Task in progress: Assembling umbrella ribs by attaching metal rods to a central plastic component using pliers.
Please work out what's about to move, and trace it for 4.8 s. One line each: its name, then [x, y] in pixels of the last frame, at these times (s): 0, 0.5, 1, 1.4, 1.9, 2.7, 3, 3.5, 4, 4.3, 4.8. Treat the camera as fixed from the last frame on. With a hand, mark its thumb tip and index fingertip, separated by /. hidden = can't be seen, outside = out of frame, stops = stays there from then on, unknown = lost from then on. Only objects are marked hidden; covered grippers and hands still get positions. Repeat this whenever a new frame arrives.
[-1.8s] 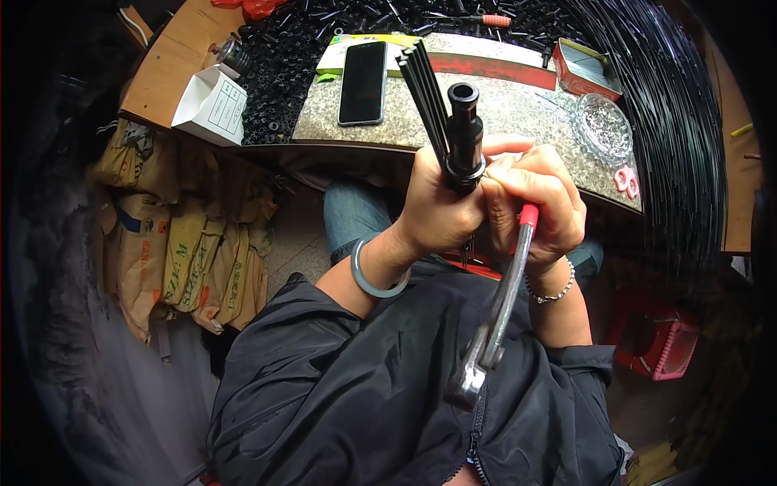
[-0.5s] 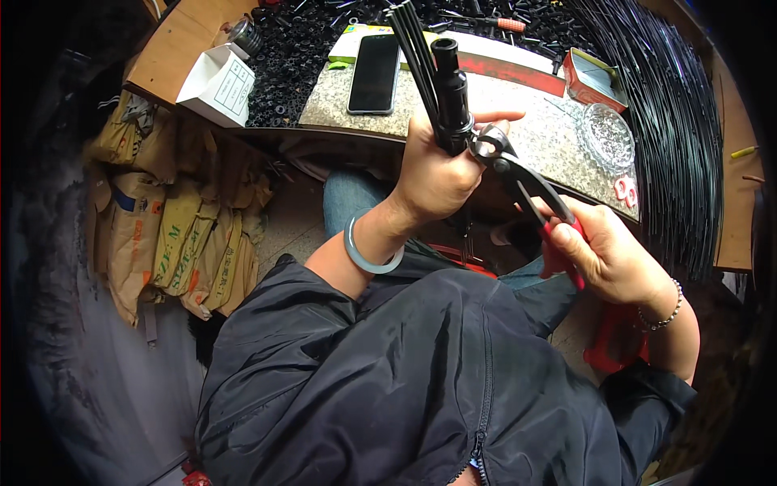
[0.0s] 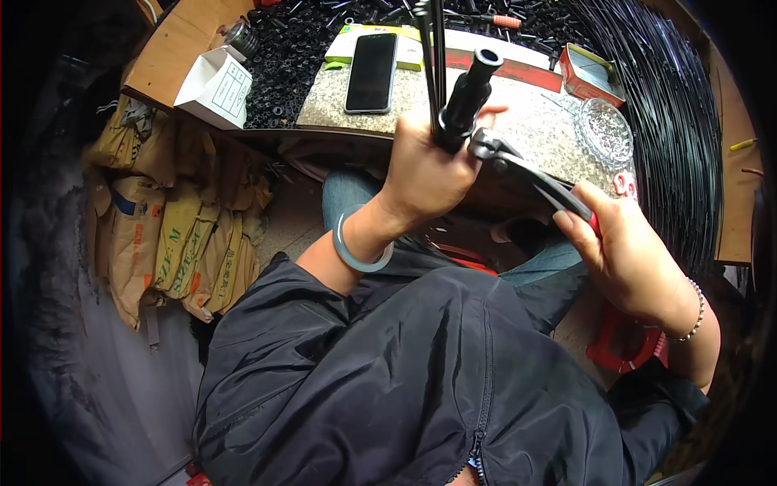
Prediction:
red-handled pliers: [546, 187] [537, 136] [536, 128] [498, 184] [504, 183] [553, 144] stops
umbrella rib assembly with plastic runner: [449, 134] [360, 112] [369, 111] [406, 117] [408, 127] [491, 213] [602, 241] [538, 201] [520, 200] [517, 192] [515, 188]
black plastic notched cap: hidden hidden hidden hidden hidden hidden hidden hidden [557, 38] [593, 82] [582, 95]
left hand: [490, 122]/[504, 116] [385, 58]/[409, 36] [415, 80]/[428, 57] [449, 101]/[461, 82] [451, 102]/[467, 87] [331, 145]/[374, 157] [362, 134]/[352, 127] [283, 106]/[273, 103] [541, 34]/[555, 17] [582, 66]/[600, 63] [557, 83]/[578, 71]
right hand: [559, 224]/[574, 223] [546, 160]/[554, 136] [546, 148]/[554, 138] [539, 222]/[538, 241] [540, 225]/[552, 244] [543, 323]/[549, 214] [559, 236]/[541, 241] [524, 202]/[525, 190] [518, 202]/[505, 208] [514, 199]/[490, 193] [512, 193]/[484, 189]

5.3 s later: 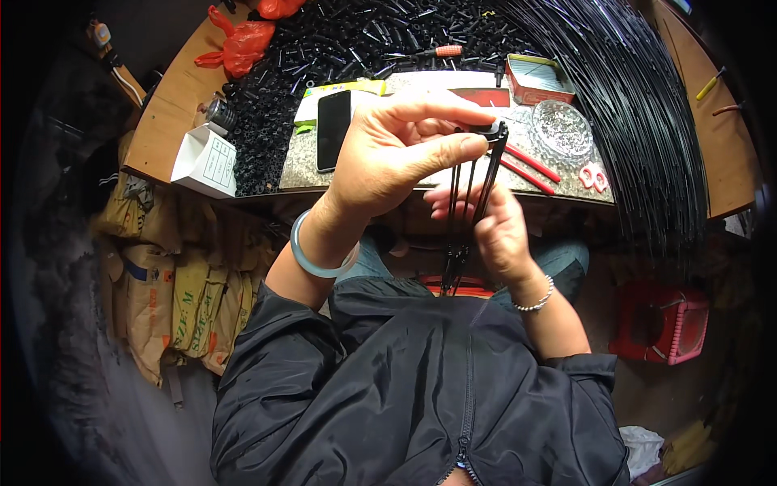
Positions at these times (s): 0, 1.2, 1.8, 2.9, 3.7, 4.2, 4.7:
red-handled pliers: [515, 162] [515, 162] [515, 162] [515, 162] [497, 146] [501, 170] [498, 169]
umbrella rib assembly with plastic runner: [467, 207] [475, 202] [474, 199] [448, 187] [386, 172] [384, 158] [400, 154]
black plastic notched cap: [483, 131] [487, 135] [473, 142] [446, 161] [379, 151] [382, 138] [399, 136]
left hand: [476, 150]/[487, 119] [477, 155]/[448, 35] [469, 163]/[485, 119] [470, 173]/[414, 72] [416, 142]/[439, 144] [401, 127]/[421, 123] [421, 128]/[440, 129]
right hand: [483, 221]/[455, 193] [480, 182]/[473, 182] [485, 195]/[480, 189] [446, 205]/[447, 192] [513, 168]/[527, 159] [532, 209]/[532, 176] [539, 205]/[555, 195]

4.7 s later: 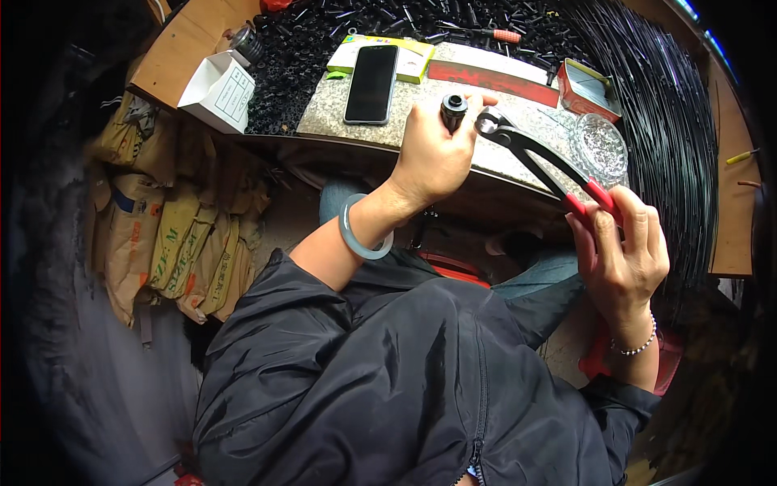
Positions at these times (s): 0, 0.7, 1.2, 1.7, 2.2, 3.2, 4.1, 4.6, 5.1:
red-handled pliers: [549, 168] [524, 221] [522, 226] [526, 212] [587, 129] [521, 256] [537, 287] [513, 292] [510, 295]
umbrella rib assembly with plastic runner: [450, 124] [459, 157] [461, 158] [464, 166] [458, 152] [497, 183] [481, 181] [484, 185] [486, 187]
black plastic notched cap: [454, 104] [463, 140] [464, 142] [468, 150] [457, 133] [502, 166] [482, 162] [484, 166] [486, 168]
left hand: [481, 103]/[498, 109] [497, 134]/[510, 140] [500, 139]/[512, 144] [499, 143]/[513, 143] [494, 136]/[510, 142] [528, 181]/[550, 158] [523, 164]/[540, 165] [526, 181]/[545, 157] [525, 186]/[544, 154]
right hand: [582, 215]/[599, 210] [545, 297]/[533, 266] [527, 298]/[520, 247] [545, 246]/[528, 223] [605, 155]/[606, 149] [521, 193]/[539, 172] [524, 183]/[546, 175] [503, 188]/[518, 178] [504, 190]/[517, 181]

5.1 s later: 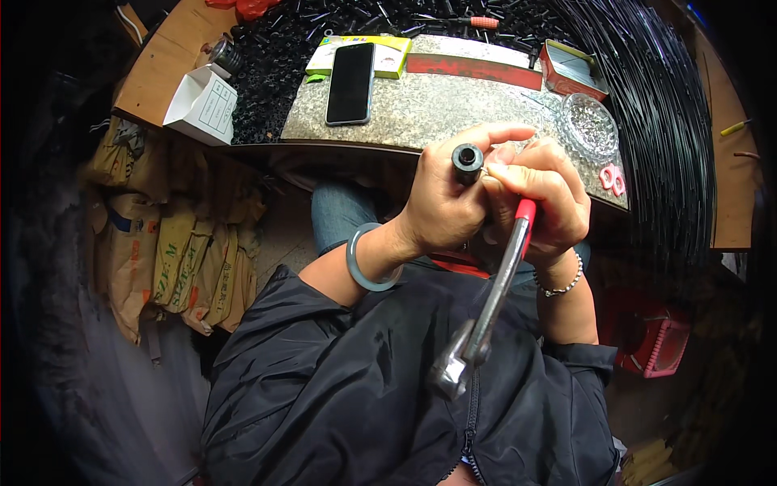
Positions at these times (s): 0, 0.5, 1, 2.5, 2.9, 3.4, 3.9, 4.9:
red-handled pliers: [498, 288] [514, 221] [528, 188] hidden [546, 164] [528, 135] [541, 153] [541, 153]
umbrella rib assembly with plastic runner: [467, 177] [460, 173] [442, 137] [449, 133] [453, 115] [487, 152] [274, 245] hidden
black plastic notched cap: [467, 158] [461, 154] [441, 119] [451, 113] [457, 92] [512, 53] hidden hidden
left hand: [509, 173]/[527, 138] [515, 173]/[516, 132] [482, 115]/[497, 105] [475, 105]/[497, 104] [487, 99]/[509, 93] [468, 238]/[465, 228] [285, 289]/[270, 271] [362, 216]/[360, 188]
right hand: [484, 179]/[497, 168] [480, 179]/[497, 162] [551, 242]/[536, 214] unknown

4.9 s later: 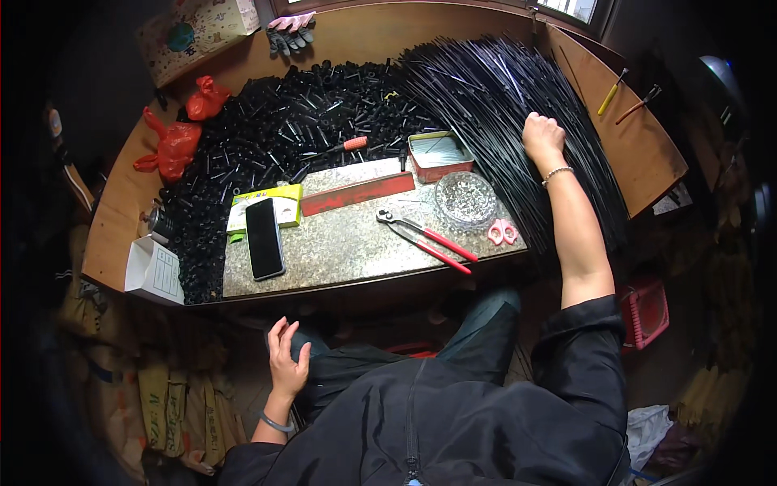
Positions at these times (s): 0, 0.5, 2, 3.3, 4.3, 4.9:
bunch of black umbrella ribs: [534, 122] [559, 98] [655, 85] [303, 154] [319, 194] [335, 210]
left hand: [307, 346]/[297, 325] [328, 343]/[321, 322] [563, 153]/[555, 118] [308, 211]/[223, 143] [322, 179]/[322, 138] [341, 176]/[354, 146]
right hand: [534, 123]/[536, 124] [562, 107]/[573, 113] [653, 99]/[665, 121] [362, 196]/[346, 179] [465, 282]/[435, 264] [585, 148]/[588, 142]

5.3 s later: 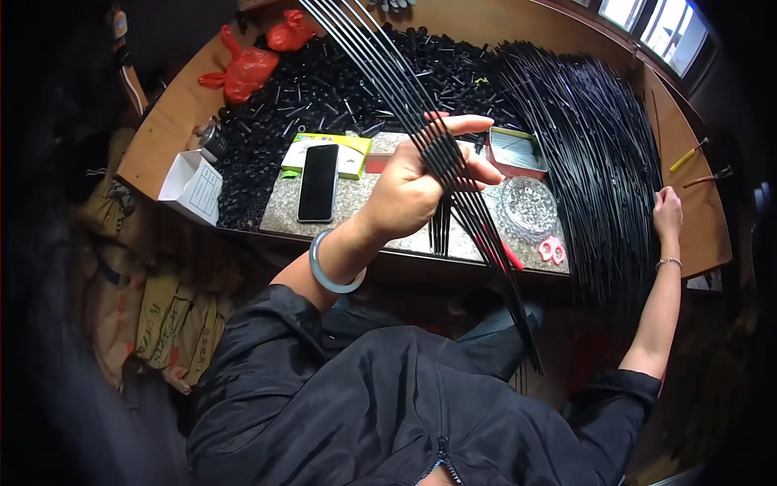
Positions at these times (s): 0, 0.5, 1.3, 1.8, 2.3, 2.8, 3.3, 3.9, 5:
bunch of black umbrella ribs: [443, 164] [456, 166] [463, 160] [427, 222] [415, 234] [417, 252] stops
left hand: [463, 169]/[486, 123] [480, 166]/[491, 117] [460, 197]/[471, 185] [402, 187]/[435, 144] [418, 269]/[454, 261] stops
right hand: [659, 192]/[662, 195] [661, 149]/[656, 140] [513, 280]/[492, 298] [440, 275]/[437, 276] [513, 177]/[516, 173] [519, 153]/[521, 151] [448, 153]/[449, 150] [441, 153]/[442, 150] [507, 147]/[509, 145]

